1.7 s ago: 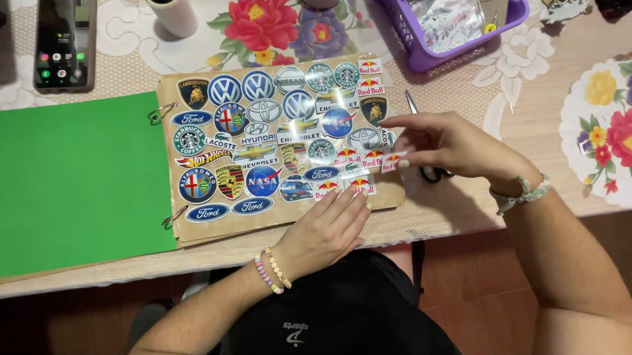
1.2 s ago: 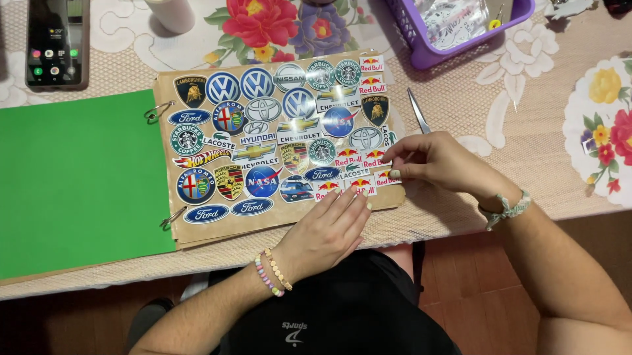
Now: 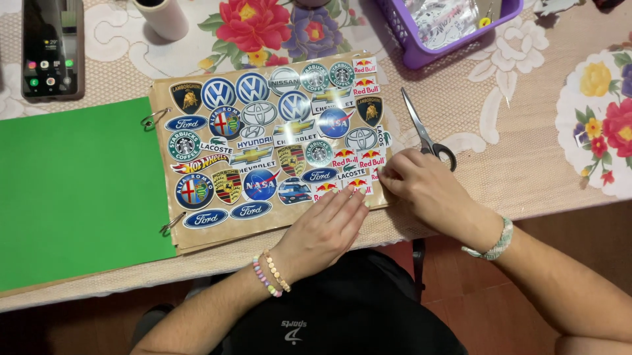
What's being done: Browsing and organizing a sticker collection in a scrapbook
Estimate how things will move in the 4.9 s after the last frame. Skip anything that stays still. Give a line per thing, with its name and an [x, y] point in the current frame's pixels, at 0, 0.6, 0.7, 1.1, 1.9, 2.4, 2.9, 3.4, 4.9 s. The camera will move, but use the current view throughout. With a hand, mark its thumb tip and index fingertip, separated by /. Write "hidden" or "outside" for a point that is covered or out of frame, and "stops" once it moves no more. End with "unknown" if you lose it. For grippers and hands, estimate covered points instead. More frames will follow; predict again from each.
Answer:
brown scrapbook page covered in logo stickers: [276, 148] [284, 154] [278, 153] [30, 129] outside outside outside outside [273, 143]
Chevrolet sticker: hidden hidden hidden hidden [184, 141] [186, 139] [193, 139] [191, 136] [279, 217]
left hand: [359, 230]/[365, 204] [344, 198]/[348, 196] [335, 193]/[333, 186] [16, 201]/outside outside outside outside outside [274, 262]/[260, 234]
right hand: [390, 184]/[386, 184] [474, 82]/[477, 53] [468, 61]/[473, 34] [384, 74]/[382, 53] [198, 130]/[194, 121] [221, 137]/[223, 139] [202, 114]/[207, 116] [193, 119]/[201, 121] [286, 208]/[285, 194]

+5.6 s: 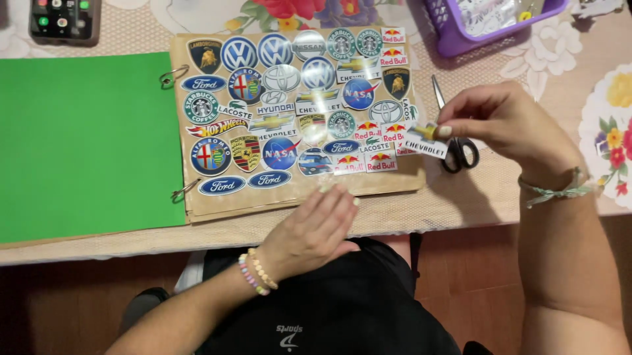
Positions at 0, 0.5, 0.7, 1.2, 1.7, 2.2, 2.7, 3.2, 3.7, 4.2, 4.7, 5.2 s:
Chevrolet sticker: [426, 140] [404, 154] [347, 165] [304, 176] [307, 184] [307, 186] [308, 182] [308, 182] [307, 183] [308, 183] [306, 182] [318, 182]
left hand: [362, 250]/[356, 205] [406, 241]/[420, 215] [358, 254]/[358, 231] [326, 245]/[316, 210] [326, 239]/[315, 209] [324, 240]/[313, 208] [322, 238]/[310, 210] [322, 239]/[307, 209] [322, 238]/[307, 208] [323, 237]/[306, 209] [324, 238]/[309, 201] [329, 240]/[306, 188]
right hand: [441, 132]/[438, 126] [414, 145]/[409, 138] [356, 158]/[352, 143] [307, 171]/[302, 148] [315, 176]/[306, 153] [316, 177]/[309, 153] [317, 174]/[311, 151] [317, 174]/[311, 149] [315, 174]/[310, 148] [320, 173]/[309, 150] [327, 203]/[321, 187] [325, 197]/[331, 194]

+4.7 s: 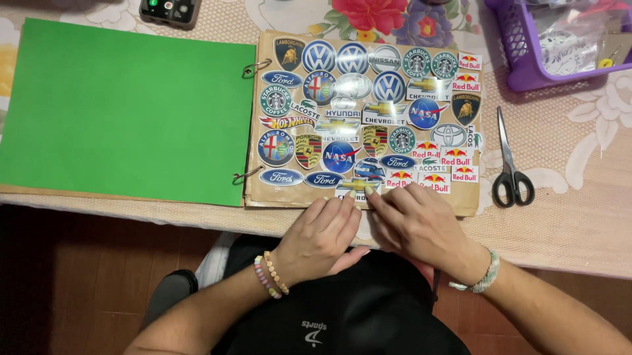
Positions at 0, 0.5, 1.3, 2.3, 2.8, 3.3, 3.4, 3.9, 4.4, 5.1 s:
left hand: [367, 247]/[359, 209] [369, 250]/[355, 195] [362, 192]/[362, 131] [362, 195]/[355, 126] [363, 194]/[357, 129] [366, 193]/[363, 134] [370, 198]/[360, 160] [374, 224]/[376, 165] [401, 214]/[393, 168] [384, 166]/[414, 137]
right hand: [374, 214]/[371, 198] [372, 208]/[378, 206] [378, 171]/[372, 151] [385, 161]/[380, 153] [374, 153]/[372, 147] [376, 158]/[377, 136] [375, 158]/[382, 134] [463, 191]/[474, 178] [473, 222]/[451, 198] [536, 175]/[605, 87]

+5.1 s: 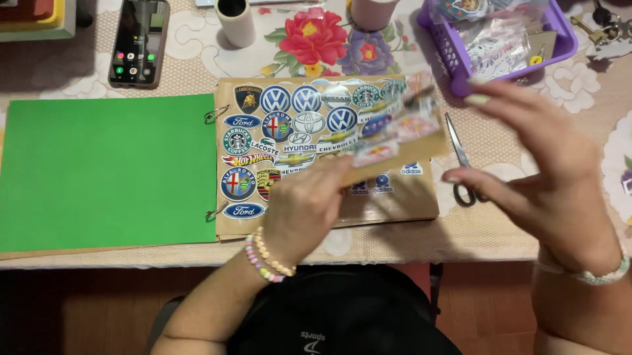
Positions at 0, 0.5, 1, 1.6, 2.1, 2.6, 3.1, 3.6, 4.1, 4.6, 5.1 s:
brown scrapbook page covered in logo stickers: [324, 143] [101, 119] [110, 115] [254, 93] [318, 148] stops
Red Bull sticker: hidden [357, 138] [357, 139] [377, 128] [457, 123] [254, 221] [234, 224] [250, 220] [250, 226] [251, 227] [256, 221]
left hand: [329, 186]/[350, 157] [93, 172]/[105, 226] [146, 166]/[131, 167] [267, 180]/[254, 179] [271, 258]/[255, 234] [273, 267]/[258, 240] [273, 267]/[253, 237] [285, 266]/[264, 233] [293, 268]/[278, 233] [293, 268]/[269, 227] [288, 262]/[273, 229]
right hand: [446, 181]/[478, 101] [379, 145]/[375, 134] [358, 132]/[361, 131] [388, 122]/[396, 117] [476, 117]/[483, 111] [266, 215]/[263, 199] [251, 216]/[248, 196] [269, 210]/[263, 190] [270, 217]/[265, 196] [275, 216]/[275, 198] [404, 212]/[411, 188]

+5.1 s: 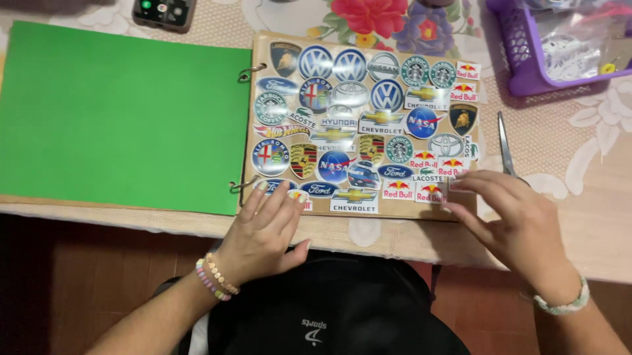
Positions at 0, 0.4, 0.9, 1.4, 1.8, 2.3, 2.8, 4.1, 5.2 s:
brown scrapbook page covered in logo stickers: [363, 128] [363, 128] [367, 135] [359, 66] [129, 77] [125, 77] [130, 73] [316, 66] [362, 129]
Lacoste sticker: hidden hidden hidden [478, 85] [478, 85] [478, 85] [465, 85] [507, 74] [402, 203]
left hand: [310, 243]/[299, 205] [348, 213]/[338, 191] [413, 213]/[405, 170] [314, 138]/[342, 94] [95, 142]/[101, 152] [79, 144]/[91, 151] [102, 136]/[119, 163] [348, 176]/[323, 177] [379, 259]/[378, 212]
right hand: [444, 209]/[457, 184] [473, 217]/[453, 201] [483, 205]/[483, 190] outside [488, 118]/[495, 115] [509, 103]/[516, 98] [457, 96]/[468, 77] [509, 72]/[514, 71] [401, 196]/[400, 170]

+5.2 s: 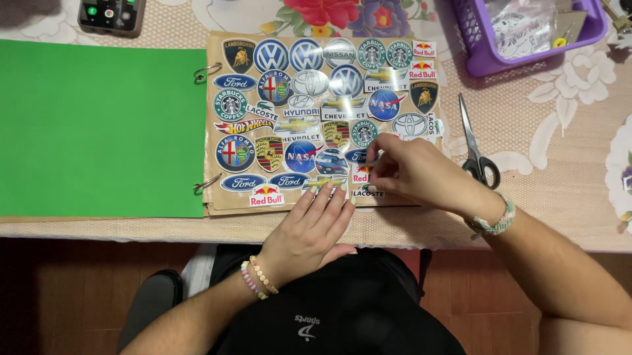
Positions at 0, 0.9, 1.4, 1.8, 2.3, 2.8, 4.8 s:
brown scrapbook page covered in logo stickers: [326, 122] [326, 122] [326, 122] [326, 122] [339, 130] [120, 40] [329, 131]
Lacoste sticker: [390, 139] [390, 139] [390, 139] [390, 139] [390, 139] [390, 139] [554, 100]
left hand: [356, 250]/[351, 204] [368, 249]/[353, 197] [363, 210]/[370, 175] [357, 208]/[358, 189] [373, 185]/[379, 168] [133, 105]/[132, 172] [171, 221]/[204, 165]
right hand: [373, 186]/[370, 161] [374, 193]/[373, 183] [376, 205]/[378, 193] [444, 199]/[429, 182] [475, 192]/[483, 166] [585, 39]/[601, 27] [545, 105]/[553, 99]

